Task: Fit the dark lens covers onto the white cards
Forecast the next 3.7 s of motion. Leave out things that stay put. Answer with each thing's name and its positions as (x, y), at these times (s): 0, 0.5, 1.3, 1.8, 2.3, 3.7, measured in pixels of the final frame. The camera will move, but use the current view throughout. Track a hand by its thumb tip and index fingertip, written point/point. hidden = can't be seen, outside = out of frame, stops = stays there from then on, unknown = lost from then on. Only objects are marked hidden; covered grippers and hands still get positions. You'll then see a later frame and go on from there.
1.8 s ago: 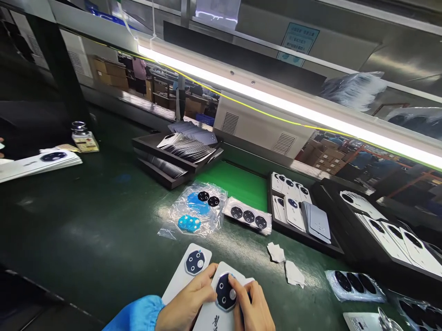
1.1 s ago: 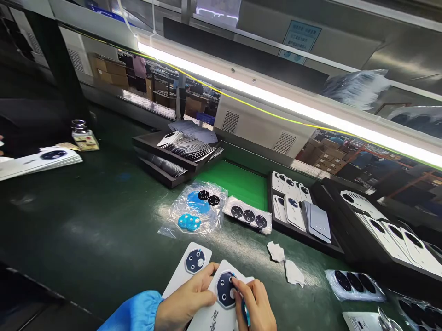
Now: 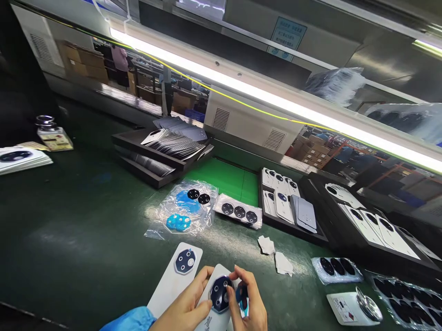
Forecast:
dark lens cover with blue backing: (242, 296) (235, 316) (235, 316) (231, 311) hidden (246, 283)
left hand: (218, 302)/(222, 280) (218, 285)/(221, 278) (216, 285)/(220, 269) (214, 283)/(220, 266) (214, 285)/(219, 269) (224, 284)/(228, 277)
right hand: (235, 286)/(233, 270) (229, 299)/(227, 279) (231, 296)/(228, 274) (228, 295)/(226, 273) (230, 297)/(223, 277) (237, 275)/(236, 282)

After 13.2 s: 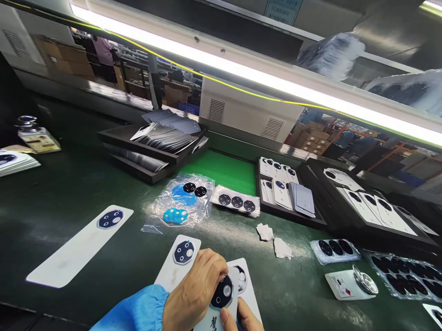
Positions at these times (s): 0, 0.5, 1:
left hand: (216, 270)/(226, 278) (217, 271)/(221, 267) (224, 291)/(225, 281)

